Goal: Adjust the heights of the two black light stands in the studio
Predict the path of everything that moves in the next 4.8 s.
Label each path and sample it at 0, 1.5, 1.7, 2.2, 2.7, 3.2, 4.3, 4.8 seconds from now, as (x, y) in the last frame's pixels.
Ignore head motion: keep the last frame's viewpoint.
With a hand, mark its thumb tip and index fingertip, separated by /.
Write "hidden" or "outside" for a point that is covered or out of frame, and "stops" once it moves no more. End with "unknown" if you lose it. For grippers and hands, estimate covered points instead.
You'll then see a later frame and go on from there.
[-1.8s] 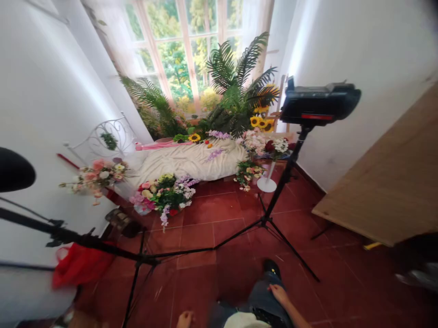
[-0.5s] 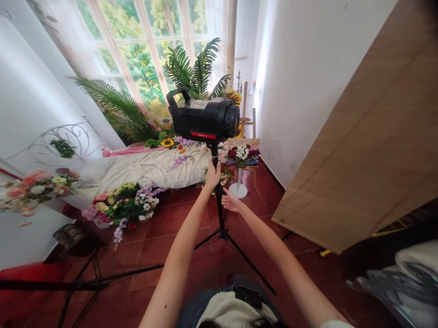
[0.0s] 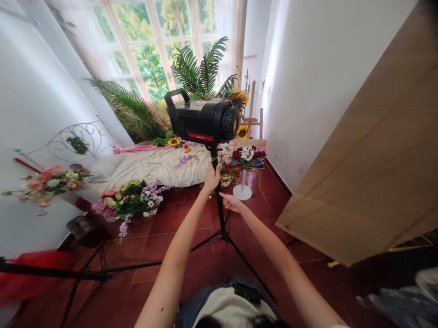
black light stand with red-striped LED studio light: (216, 173) (217, 172) (217, 169) (215, 164) (213, 135) stops
left hand: (220, 165)/(217, 163) (213, 161)/(217, 161) (202, 166)/(208, 166) (222, 189)/(219, 182) (225, 178)/(222, 185) stops
right hand: (221, 193)/(228, 199) (218, 195)/(224, 186) (213, 186)/(216, 181) (207, 179)/(212, 179) (198, 140)/(204, 141) (211, 158)/(215, 149) (225, 193)/(225, 201) (223, 196)/(226, 199)

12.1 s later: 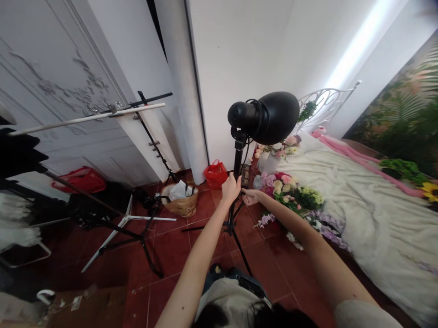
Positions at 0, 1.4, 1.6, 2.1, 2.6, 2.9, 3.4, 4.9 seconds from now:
black light stand with dome reflector lamp: (236, 178) (236, 176) (236, 177) (236, 177) (237, 177) (236, 174) (239, 149) (240, 132)
left hand: (241, 178)/(235, 175) (242, 178)/(235, 176) (242, 177)/(235, 175) (242, 178)/(235, 174) (231, 180)/(232, 178) (223, 194)/(224, 193) (238, 193)/(235, 188) (241, 187)/(239, 189)

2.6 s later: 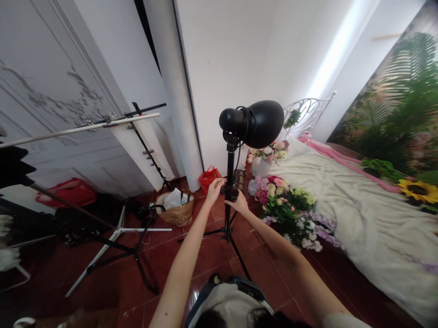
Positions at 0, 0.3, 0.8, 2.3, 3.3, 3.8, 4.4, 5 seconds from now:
black light stand with dome reflector lamp: (230, 179) (225, 178) (212, 144) (231, 132) stops
left hand: (224, 182)/(226, 180) (218, 196)/(219, 196) (232, 195)/(229, 191) (235, 190)/(233, 192) stops

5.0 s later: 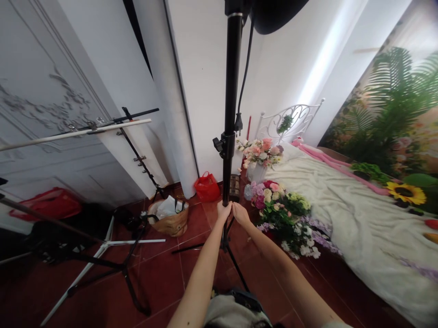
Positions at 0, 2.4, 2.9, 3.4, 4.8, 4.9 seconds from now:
black light stand with dome reflector lamp: (228, 148) (240, 235) stops
right hand: (233, 205)/(231, 208) outside unknown

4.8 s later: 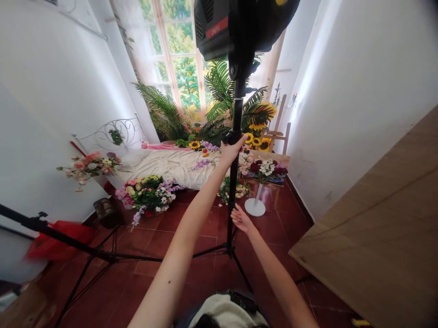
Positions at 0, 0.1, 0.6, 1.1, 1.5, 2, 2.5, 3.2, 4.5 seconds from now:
black light stand with red-striped LED studio light: (235, 141) (235, 141) (233, 168) (233, 181) stops
left hand: (248, 136)/(245, 137) (248, 136)/(245, 136) (242, 169)/(239, 168) (238, 185)/(236, 185) (238, 190)/(236, 189) (240, 192)/(237, 194) stops

